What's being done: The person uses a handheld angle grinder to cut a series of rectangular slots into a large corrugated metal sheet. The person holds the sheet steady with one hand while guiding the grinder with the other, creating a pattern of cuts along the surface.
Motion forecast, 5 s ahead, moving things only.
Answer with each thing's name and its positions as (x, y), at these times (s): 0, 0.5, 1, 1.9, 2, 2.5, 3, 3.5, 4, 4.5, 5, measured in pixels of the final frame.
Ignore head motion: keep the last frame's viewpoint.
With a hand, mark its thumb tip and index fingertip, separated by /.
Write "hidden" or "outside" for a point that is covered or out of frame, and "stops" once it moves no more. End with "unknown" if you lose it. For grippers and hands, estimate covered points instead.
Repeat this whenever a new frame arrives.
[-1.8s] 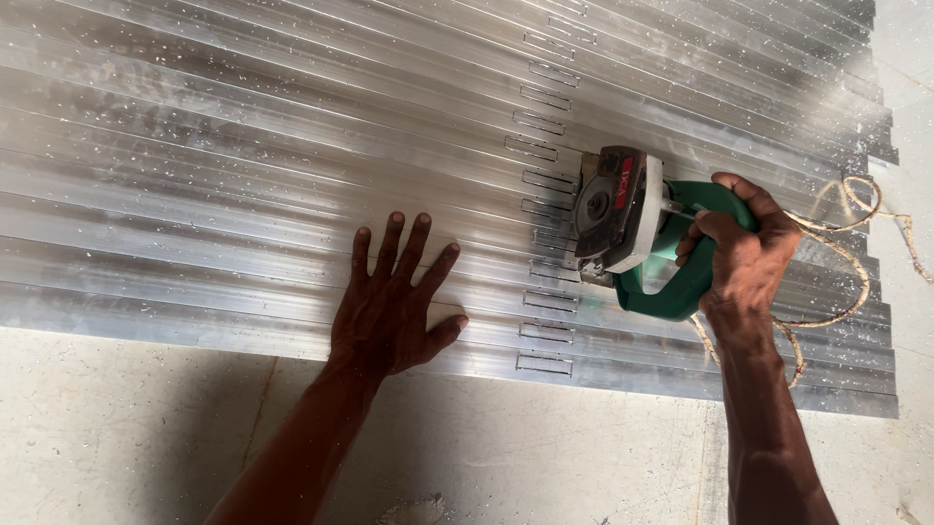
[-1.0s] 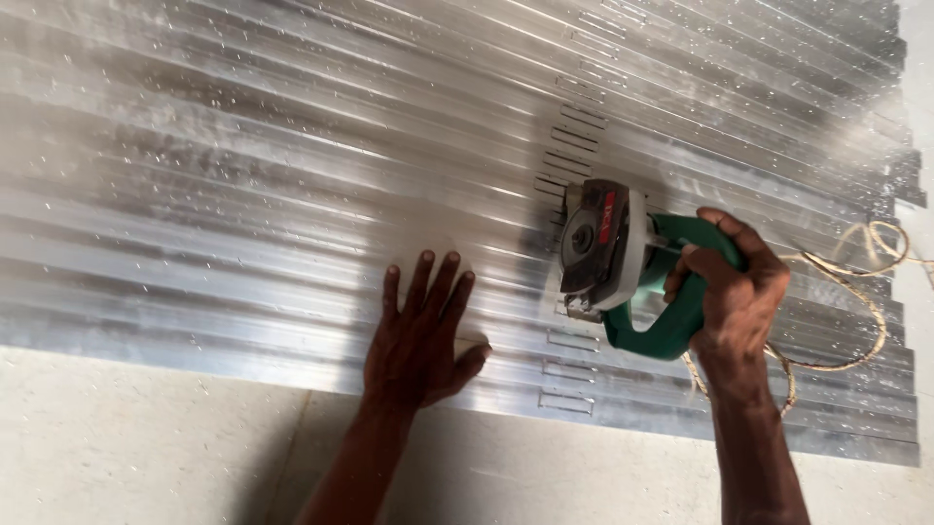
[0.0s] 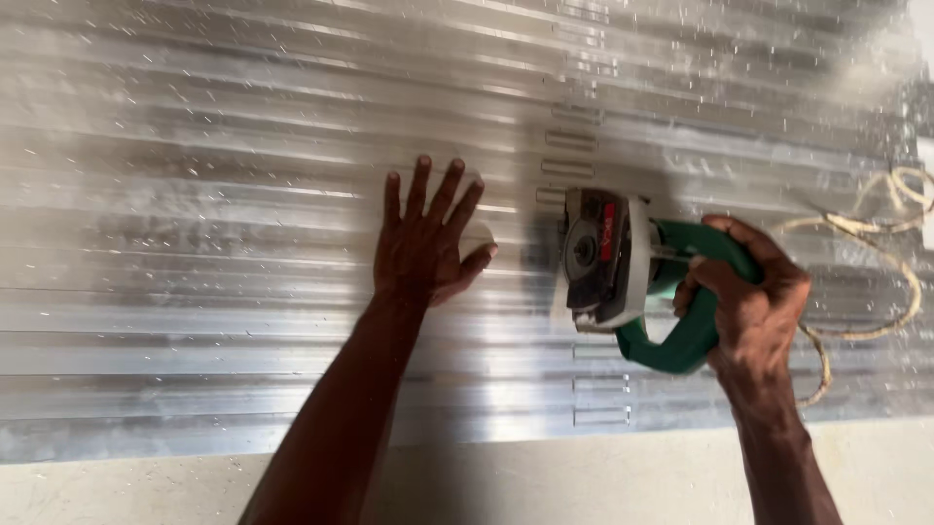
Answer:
green corded handheld cutter: (649, 274) (642, 279) (642, 278) (653, 254) (646, 250) (642, 248) (641, 250) (676, 251) (689, 252) stops
right hand: (705, 269)/(701, 229) (692, 275)/(692, 234) (693, 276)/(691, 236) (707, 242)/(705, 203) (699, 235)/(697, 196) (694, 237)/(694, 199) (691, 242)/(693, 203) (732, 238)/(731, 203) (749, 239)/(748, 202) (755, 238)/(752, 201) (748, 243)/(748, 202)

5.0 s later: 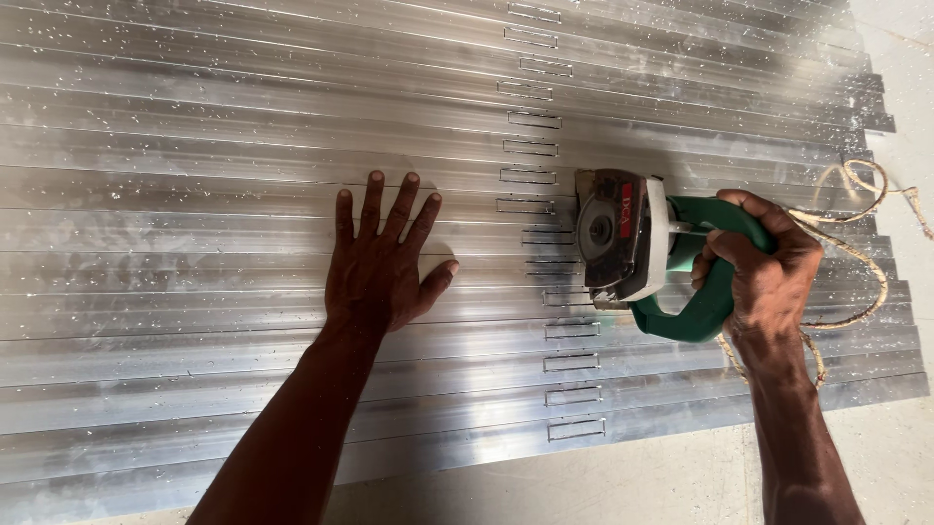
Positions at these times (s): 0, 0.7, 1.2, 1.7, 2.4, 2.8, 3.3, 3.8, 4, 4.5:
green corded handheld cutter: (667, 252) (665, 249) (650, 217) (647, 214) (653, 218) (606, 221) (593, 225) (594, 228) (594, 228) (620, 217)
left hand: (455, 262)/(434, 194) (453, 263)/(431, 193) (457, 262)/(435, 193) (459, 262)/(436, 191) (462, 265)/(438, 196) (470, 270)/(447, 201) stops
right hand: (718, 242)/(715, 201) (719, 239)/(715, 199) (704, 197)/(699, 158) (702, 197)/(699, 156) (711, 202)/(706, 160) (657, 203)/(652, 162) (645, 212)/(641, 168) (642, 215)/(640, 170) (642, 215)/(644, 170) (676, 197)/(672, 157)

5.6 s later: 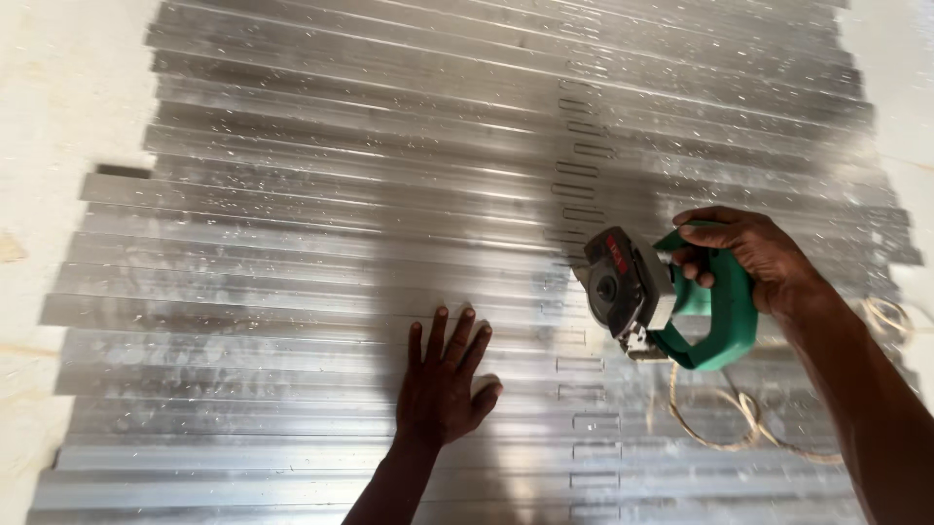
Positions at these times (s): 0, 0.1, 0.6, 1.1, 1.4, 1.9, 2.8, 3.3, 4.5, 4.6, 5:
green corded handheld cutter: (665, 296) (672, 296) (676, 305) (665, 310) (663, 325) (616, 332) (609, 333) (604, 337) stops
left hand: (503, 384)/(487, 328) (504, 386)/(489, 327) (504, 399)/(492, 339) (464, 294)/(452, 247) (455, 258)/(434, 209) (451, 258)/(422, 214) (455, 262)/(424, 216) (463, 296)/(438, 245) (481, 292)/(454, 248) stops
right hand: (687, 229)/(677, 222) (694, 223)/(683, 217) (682, 223)/(679, 239) (677, 233)/(664, 227) (675, 251)/(666, 247) (646, 303)/(646, 277) (640, 306)/(635, 286) (629, 299)/(622, 281) (631, 310)/(624, 290) stops

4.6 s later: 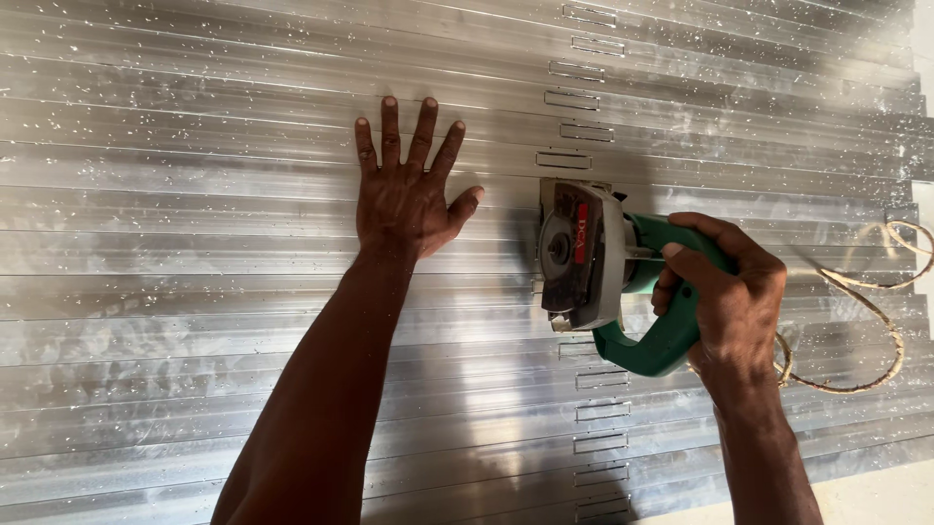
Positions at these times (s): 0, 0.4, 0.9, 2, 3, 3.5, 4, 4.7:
green corded handheld cutter: (625, 271) (623, 271) (625, 273) (689, 276) (685, 279) (691, 283) (693, 256) (692, 253)
right hand: (674, 253)/(669, 225) (673, 258)/(670, 228) (678, 263)/(675, 229) (746, 264)/(743, 227) (740, 273)/(737, 237) (752, 267)/(750, 233) (747, 234)/(746, 198) (746, 235)/(745, 200)

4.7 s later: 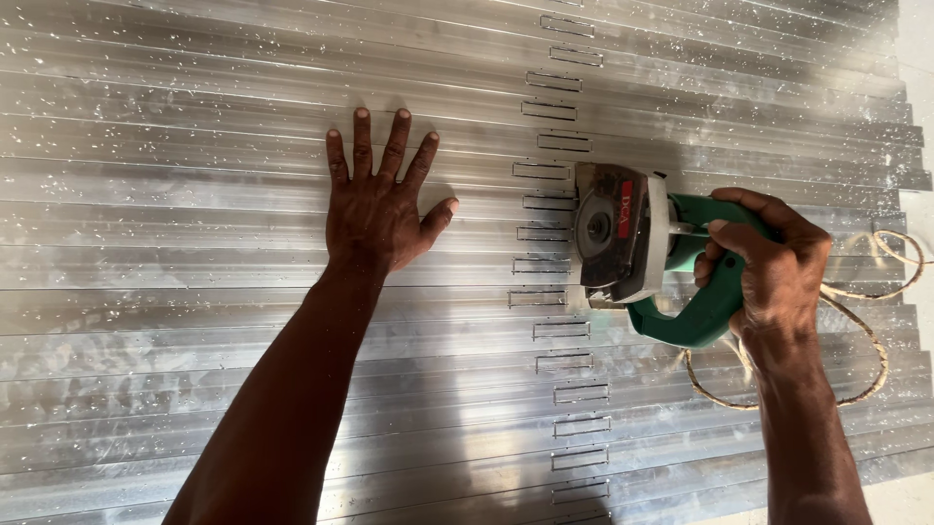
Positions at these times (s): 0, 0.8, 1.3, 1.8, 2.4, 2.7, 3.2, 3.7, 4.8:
green corded handheld cutter: (668, 252) (669, 253) (627, 251) (622, 253) (621, 253) (632, 252) (646, 221) (634, 220) (661, 220)
left hand: (458, 202)/(433, 131) (458, 205)/(432, 135) (474, 205)/(449, 135) stops
right hand: (718, 232)/(715, 199) (724, 232)/(719, 199) (680, 227)/(676, 192) (673, 236)/(669, 200) (670, 236)/(667, 202) (689, 229)/(683, 195) (699, 195)/(693, 160) (689, 196)/(685, 161) (719, 194)/(712, 164)

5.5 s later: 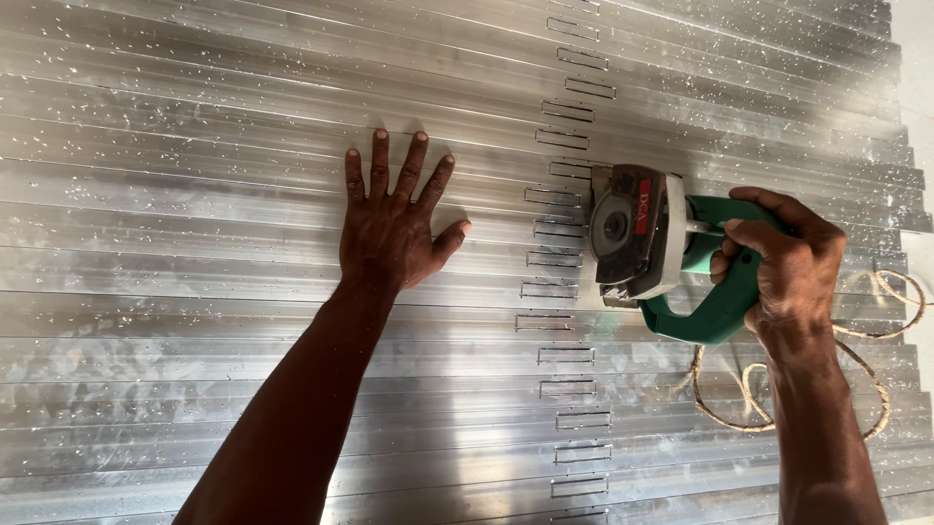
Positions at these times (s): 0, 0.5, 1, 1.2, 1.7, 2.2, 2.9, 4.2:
green corded handheld cutter: (684, 251) (685, 249) (682, 250) (686, 250) (680, 252) (676, 222) (672, 220) (676, 226)
right hand: (735, 231)/(733, 199) (735, 231)/(731, 200) (732, 233)/(730, 200) (738, 228)/(733, 198) (731, 238)/(728, 205) (734, 195)/(726, 166) (723, 196)/(721, 165) (729, 204)/(726, 172)

